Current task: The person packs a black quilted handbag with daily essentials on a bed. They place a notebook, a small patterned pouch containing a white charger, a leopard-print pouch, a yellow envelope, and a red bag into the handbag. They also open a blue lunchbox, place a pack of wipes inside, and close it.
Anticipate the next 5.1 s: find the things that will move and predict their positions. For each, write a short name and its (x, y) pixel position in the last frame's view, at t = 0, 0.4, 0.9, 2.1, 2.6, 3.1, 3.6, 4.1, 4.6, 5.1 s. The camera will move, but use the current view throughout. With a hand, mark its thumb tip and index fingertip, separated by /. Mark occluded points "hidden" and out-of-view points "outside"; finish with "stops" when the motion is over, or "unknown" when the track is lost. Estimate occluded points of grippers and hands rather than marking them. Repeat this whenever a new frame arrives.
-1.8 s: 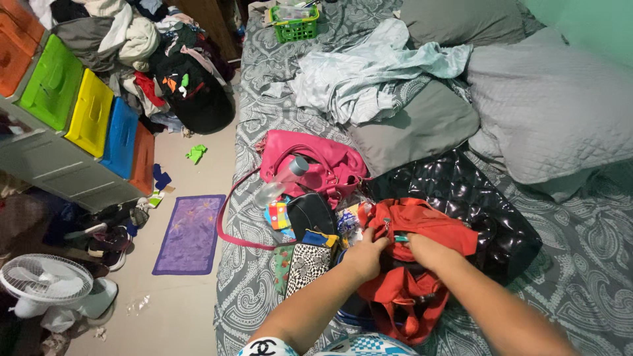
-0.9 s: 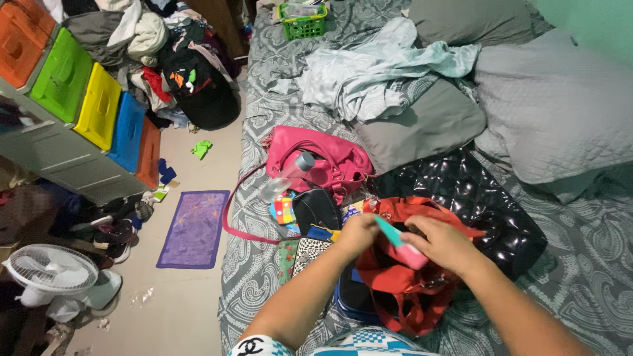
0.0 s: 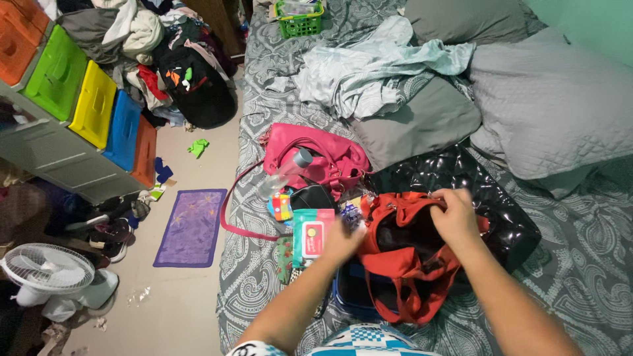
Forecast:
red fabric bag: (413, 255) (414, 256) (413, 258) (420, 244) (414, 253) (400, 259) (458, 227) (614, 220) (594, 249) (594, 249)
blue and black lunchbox: (358, 289) (358, 289) (358, 289) (358, 289) (358, 289) (358, 289) (358, 289) (358, 289) (408, 279) (415, 282)
black quilted handbag: (473, 198) (473, 198) (473, 198) (473, 198) (473, 198) (473, 198) (473, 198) (473, 198) (473, 198) (490, 207)
left hand: (363, 230)/(356, 220) (373, 262)/(382, 249) (372, 266)/(383, 239) (394, 272)/(403, 257) (392, 258)/(388, 251) (377, 234)/(377, 231) (384, 199)/(390, 204) (377, 238)/(374, 230) (368, 273)/(356, 235) (370, 254)/(363, 241)
right hand: (435, 205)/(436, 195) (393, 239)/(395, 237) (403, 250)/(407, 247) (408, 217)/(406, 208) (438, 209)/(449, 195) (386, 258)/(391, 228) (502, 216)/(506, 193) (625, 231)/outside (426, 264)/(429, 239) (491, 254)/(481, 236)

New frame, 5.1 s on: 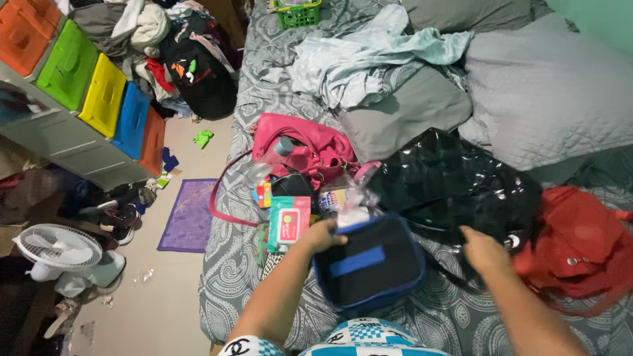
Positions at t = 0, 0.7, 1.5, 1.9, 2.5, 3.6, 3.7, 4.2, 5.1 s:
blue and black lunchbox: (368, 263) (389, 222) (395, 235) (400, 243) (389, 256) (390, 264) stops
clear plastic packet with colorful label: (336, 200) (336, 200) (336, 200) (336, 200) (336, 200) (364, 176) (377, 177) (404, 236) (398, 246)
left hand: (346, 240)/(343, 227) (374, 226)/(361, 206) (355, 239)/(355, 222) (345, 238)/(346, 222) (312, 265)/(305, 253) (341, 171)/(342, 167) (350, 173)/(350, 170) (382, 234)/(375, 216) (369, 249)/(374, 233)
right hand: (469, 246)/(461, 228) (409, 222)/(406, 212) (416, 248)/(431, 230) (400, 296)/(397, 282) (389, 289)/(387, 264) (387, 224)/(398, 198) (390, 216)/(410, 184) (419, 236)/(433, 224) (397, 264)/(393, 239)

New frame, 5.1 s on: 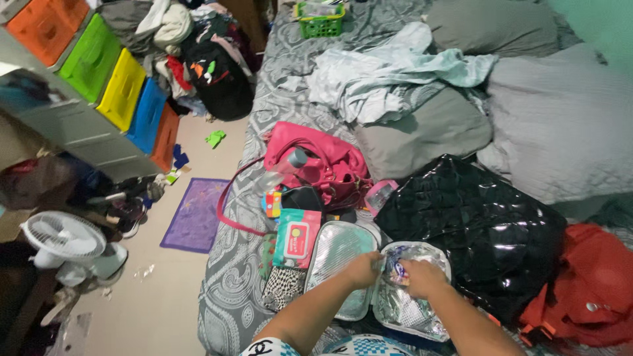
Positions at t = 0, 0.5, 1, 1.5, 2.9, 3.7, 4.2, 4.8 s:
pink and teal wipes pack: (297, 238) (297, 238) (300, 230) (322, 208) (411, 302) hidden hidden hidden
blue and black lunchbox: (398, 287) (399, 285) (399, 285) (399, 285) (397, 282) (406, 287) (384, 259) (358, 226)
left hand: (376, 271)/(381, 254) (327, 256)/(321, 240) (296, 241)/(275, 234) (317, 226)/(312, 222) (340, 261)/(330, 252) (393, 280)/(394, 274) (353, 243)/(366, 244) (337, 224)/(338, 221)
right hand: (403, 289)/(401, 262) (406, 287)/(404, 254) (406, 263)/(406, 243) (413, 268)/(409, 255) (437, 277)/(449, 266) (426, 289)/(454, 271) (428, 240)/(413, 232) (384, 283)/(375, 282)

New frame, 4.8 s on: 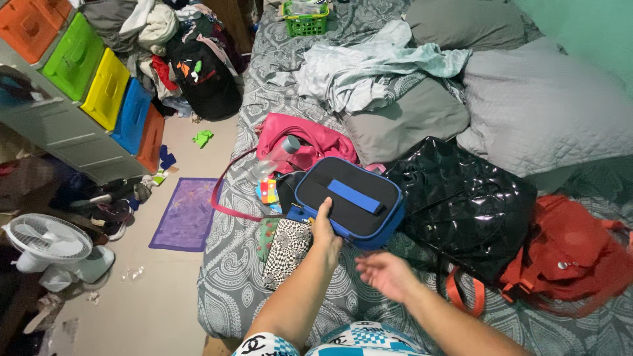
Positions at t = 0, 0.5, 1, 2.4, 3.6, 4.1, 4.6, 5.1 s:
blue and black lunchbox: (349, 202) (346, 199) (343, 198) (399, 258) (453, 298) (455, 281) (395, 253) (404, 232)
black quilted handbag: (459, 206) (459, 206) (459, 206) (459, 206) (462, 188) (447, 186) (444, 198) (454, 187)
left hand: (329, 199)/(330, 198) (332, 203)/(318, 213) (330, 202)/(324, 211) (380, 229)/(385, 218) (413, 209)/(418, 202) (417, 179)/(422, 176) (410, 192)/(421, 187) (374, 202)/(359, 185)
right hand: (376, 251)/(367, 251) (357, 237)/(361, 243) (366, 237)/(376, 241) (453, 198)/(432, 202) (487, 303)/(483, 299) (490, 279)/(480, 256) (398, 232)/(396, 202) (412, 209)/(412, 180)

